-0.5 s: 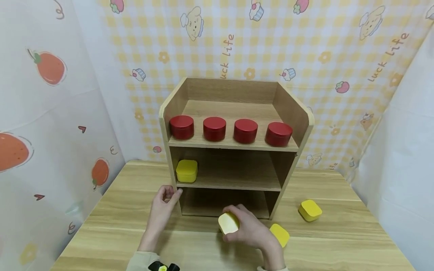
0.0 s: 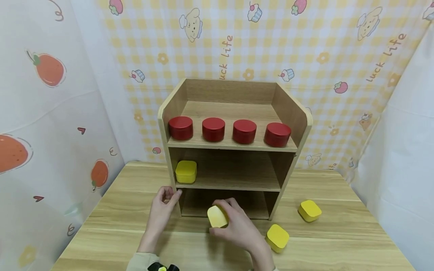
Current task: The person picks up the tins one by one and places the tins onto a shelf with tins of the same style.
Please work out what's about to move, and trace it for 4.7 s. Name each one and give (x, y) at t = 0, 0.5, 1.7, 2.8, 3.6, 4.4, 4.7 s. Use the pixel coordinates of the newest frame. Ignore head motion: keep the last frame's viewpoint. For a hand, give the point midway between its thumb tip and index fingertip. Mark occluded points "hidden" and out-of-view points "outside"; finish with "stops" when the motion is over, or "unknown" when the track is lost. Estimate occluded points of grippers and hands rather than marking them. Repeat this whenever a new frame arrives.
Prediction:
yellow square tin: (218, 217) (217, 211) (214, 175) (210, 171) stops
right hand: (208, 220) (207, 213) (206, 173) (204, 168) (204, 169) (233, 199) (246, 220)

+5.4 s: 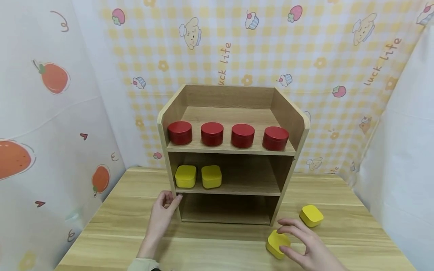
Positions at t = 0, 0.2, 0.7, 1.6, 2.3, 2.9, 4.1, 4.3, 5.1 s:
yellow square tin: (278, 244) (278, 244) (278, 244) (278, 245) (277, 245) (278, 244) (267, 242) (265, 233) (245, 206)
right hand: (277, 244) (278, 245) (280, 250) (276, 247) (274, 247) (275, 246) (262, 244) (260, 236) (240, 208)

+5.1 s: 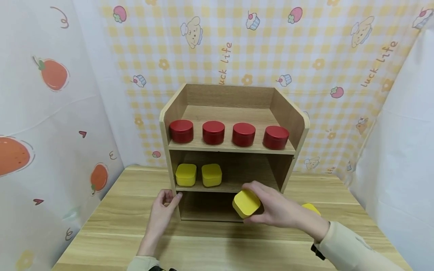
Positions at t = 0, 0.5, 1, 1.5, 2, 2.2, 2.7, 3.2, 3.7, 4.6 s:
yellow square tin: (246, 203) (239, 190) (238, 175) stops
right hand: (241, 206) (233, 192) (232, 176) (230, 176) (231, 177) (231, 176) (231, 176) (235, 171) (246, 182) (276, 193)

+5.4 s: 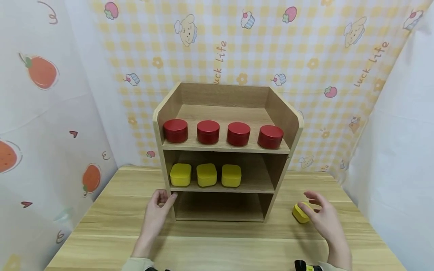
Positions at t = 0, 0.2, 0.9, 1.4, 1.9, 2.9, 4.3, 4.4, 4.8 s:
yellow square tin: (302, 212) (302, 212) (303, 212) (303, 212) (303, 213) (305, 207) (292, 201) (290, 204) (285, 210)
right hand: (300, 199) (305, 202) (303, 208) (302, 211) (302, 213) (303, 207) (289, 201) (287, 204) (281, 210)

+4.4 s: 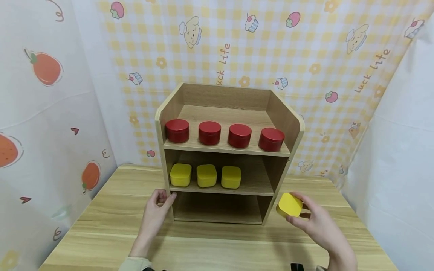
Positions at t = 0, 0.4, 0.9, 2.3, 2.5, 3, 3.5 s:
yellow square tin: (289, 206) (284, 212) (268, 206) (259, 185) (259, 184) (258, 180) (257, 178)
right hand: (286, 207) (280, 212) (265, 208) (255, 185) stops

